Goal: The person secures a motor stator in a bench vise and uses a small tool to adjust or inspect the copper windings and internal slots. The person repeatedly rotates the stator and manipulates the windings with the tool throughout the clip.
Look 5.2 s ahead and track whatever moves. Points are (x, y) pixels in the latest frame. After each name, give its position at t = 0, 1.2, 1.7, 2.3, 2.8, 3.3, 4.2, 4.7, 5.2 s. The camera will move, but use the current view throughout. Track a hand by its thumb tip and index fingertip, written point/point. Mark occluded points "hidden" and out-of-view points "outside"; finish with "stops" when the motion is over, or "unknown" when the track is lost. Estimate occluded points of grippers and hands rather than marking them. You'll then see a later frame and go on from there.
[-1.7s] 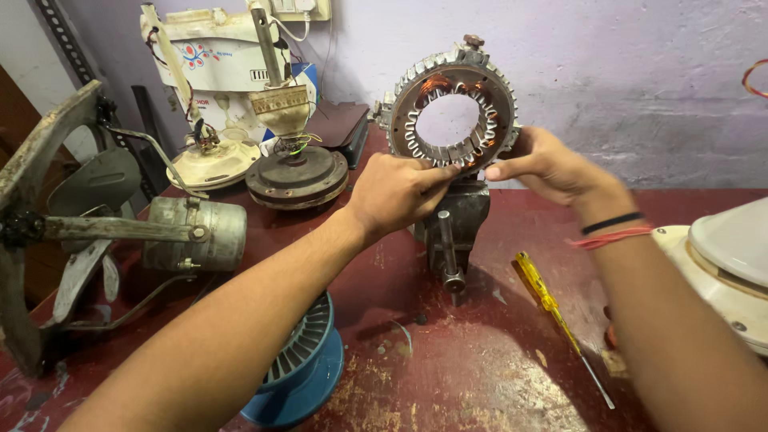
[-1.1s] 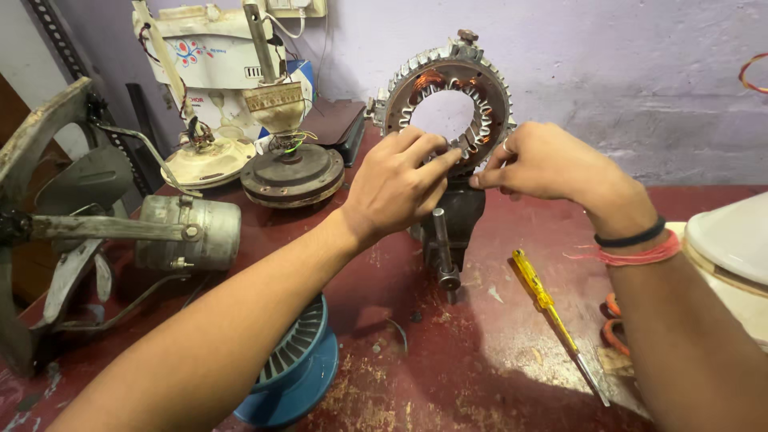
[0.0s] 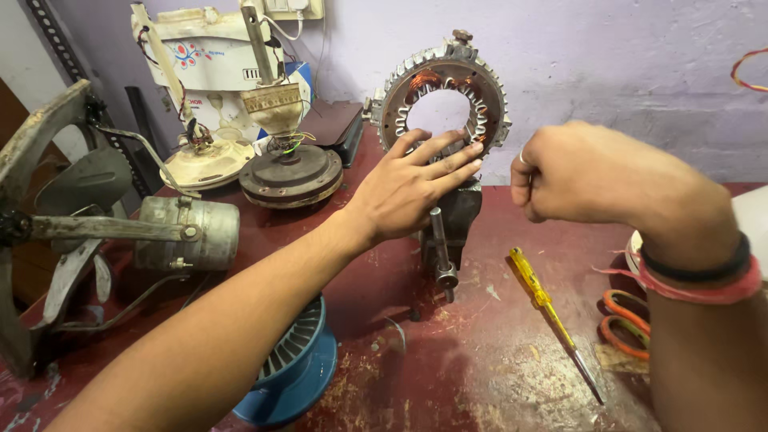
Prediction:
thin copper wire: (514, 198) (472, 158) (472, 158) (461, 164) (457, 161) (457, 163) (482, 197) (484, 188) (491, 208)
left hand: (438, 190)/(477, 158) (440, 187)/(474, 161) (445, 190)/(468, 166) (444, 196)/(455, 187) (433, 178)/(443, 163) (436, 179)/(446, 164) (506, 288)/(496, 282) (469, 293)/(552, 253) (440, 185)/(441, 172)
right hand: (543, 206)/(535, 204) (485, 155)/(491, 153) (507, 123)/(487, 96) (460, 158)/(464, 114) (458, 161)/(462, 118) (464, 161)/(466, 121) (466, 153)/(455, 124) (467, 155)/(455, 129) (463, 154)/(460, 121)

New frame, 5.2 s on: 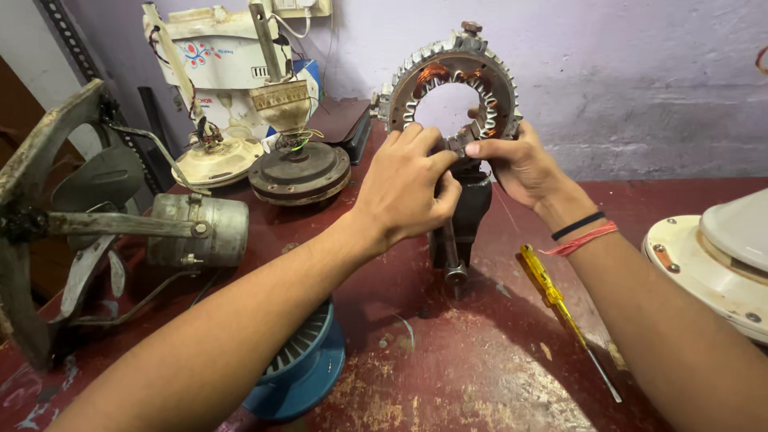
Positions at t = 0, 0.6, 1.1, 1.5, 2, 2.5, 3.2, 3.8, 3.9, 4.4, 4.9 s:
thin copper wire: (502, 204) (473, 158) (474, 168) (488, 174) (502, 197) (512, 192) (477, 155) (479, 145) (479, 145) (476, 148) (473, 150)
left hand: (449, 181)/(449, 168) (448, 183)/(454, 162) (452, 181)/(468, 135) (452, 184)/(469, 139) (454, 188)/(479, 155) (456, 188)/(479, 148) (452, 184)/(456, 166) (459, 186)/(455, 105) (460, 189)/(452, 103) (459, 193)/(449, 113) (465, 183)/(459, 159)
right hand: (472, 149)/(469, 115) (481, 158)/(472, 119) (477, 173)/(510, 182) (502, 167)/(517, 169) (523, 213)/(530, 208) (545, 203)/(549, 199) (513, 157)/(505, 132) (492, 141)/(477, 105) (491, 144)/(477, 109) (481, 149)/(474, 110) (481, 147)/(474, 111)

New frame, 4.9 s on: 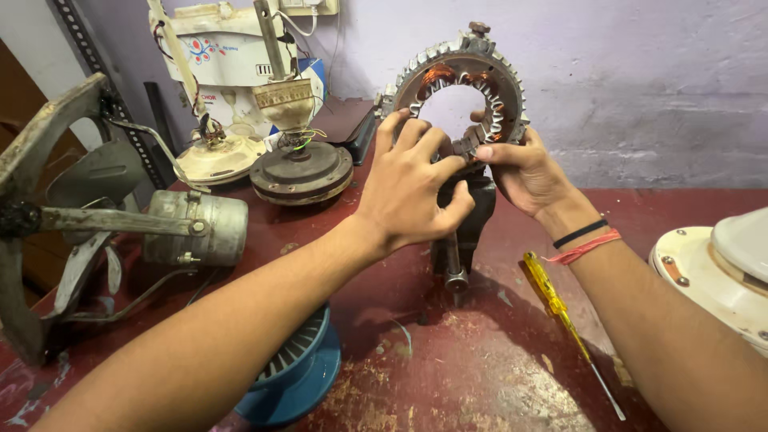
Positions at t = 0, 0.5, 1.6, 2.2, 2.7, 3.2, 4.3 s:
thin copper wire: (475, 156) (473, 158) (470, 154) (476, 158) (472, 162) (474, 162) (476, 174)
left hand: (466, 190)/(460, 165) (465, 192)/(459, 160) (449, 171)/(458, 151) (446, 182)/(461, 165) stops
right hand: (483, 154)/(477, 117) (478, 157)/(478, 115) (578, 85)/(483, 106) (560, 79)/(475, 93) (553, 69)/(469, 98) (550, 63)/(467, 84) (541, 71)/(477, 86)

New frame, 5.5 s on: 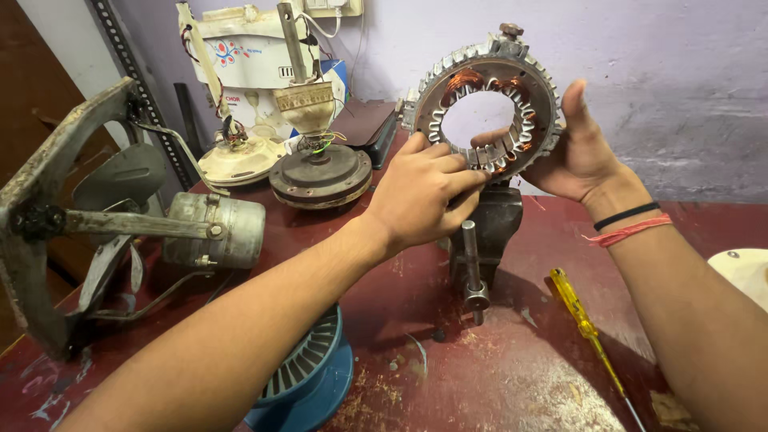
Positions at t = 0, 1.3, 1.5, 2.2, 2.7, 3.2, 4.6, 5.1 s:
thin copper wire: (499, 172) (507, 163) (506, 161) (517, 176) (497, 160) (494, 169) hidden (503, 176)
left hand: (474, 195)/(480, 181) (506, 179)/(486, 123) (517, 202)/(497, 118) (507, 220)/(517, 186) (488, 178)/(492, 158) (481, 185)/(483, 175) (390, 128)/(401, 131) (402, 91)/(451, 103)
right hand: (586, 87)/(485, 99) (592, 99)/(494, 123) (591, 102)/(498, 118) (594, 104)/(501, 128) (591, 107)/(503, 127) (539, 143)/(500, 122) (575, 109)/(623, 109) (503, 182)/(526, 180)

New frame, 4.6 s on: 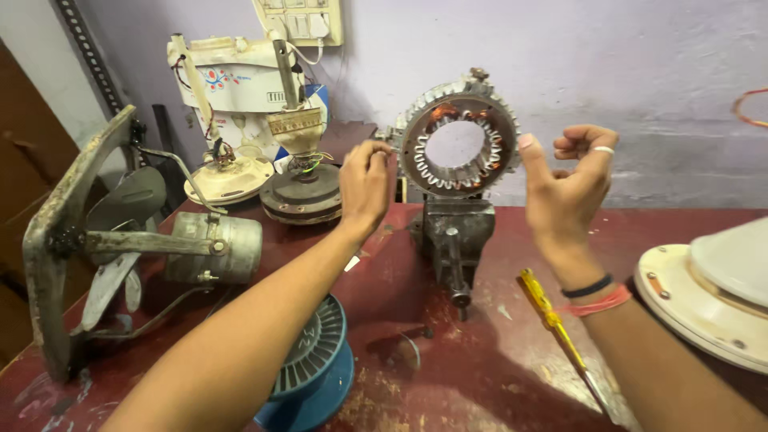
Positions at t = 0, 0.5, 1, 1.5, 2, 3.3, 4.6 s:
thin copper wire: hidden (474, 192) (467, 184) (458, 188) (457, 185) (465, 190) (462, 192)
left hand: (379, 153)/(387, 155) (387, 122)/(428, 131) (393, 118)/(437, 127) (396, 124)/(443, 133) stops
right hand: (525, 139)/(560, 138) (474, 196)/(492, 194) (472, 183)/(486, 186) (462, 185)/(469, 186) (464, 185)/(459, 177) (472, 195)/(471, 190) (468, 200)/(468, 188)

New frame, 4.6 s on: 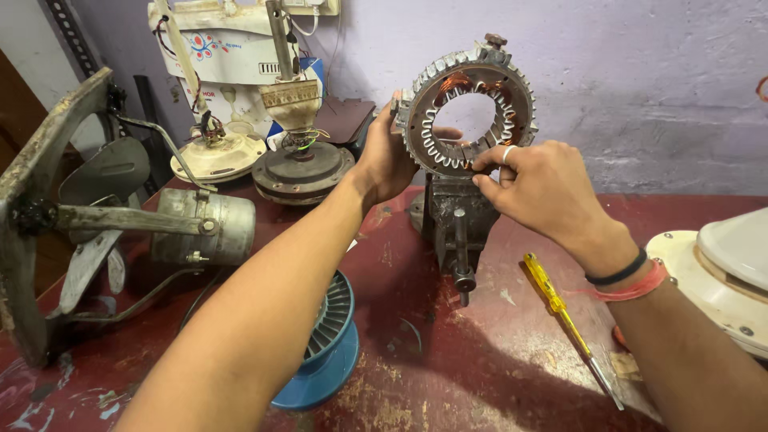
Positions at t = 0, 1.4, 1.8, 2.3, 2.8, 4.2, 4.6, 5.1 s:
thin copper wire: (472, 170) (490, 154) (471, 169) (465, 165) (469, 169) (485, 159) (483, 161) (480, 164)
left hand: (395, 92)/(446, 107) (397, 100)/(447, 102) (398, 96)/(448, 106) (392, 94)/(442, 97) (389, 94)/(442, 103) (482, 161)/(444, 217) stops
right hand: (478, 179)/(479, 166) (490, 155)/(509, 185) (474, 175)/(488, 175) (467, 173)/(471, 161) (469, 175)/(478, 168) (555, 80)/(485, 92) (557, 79)/(485, 81) (561, 89)/(486, 92)

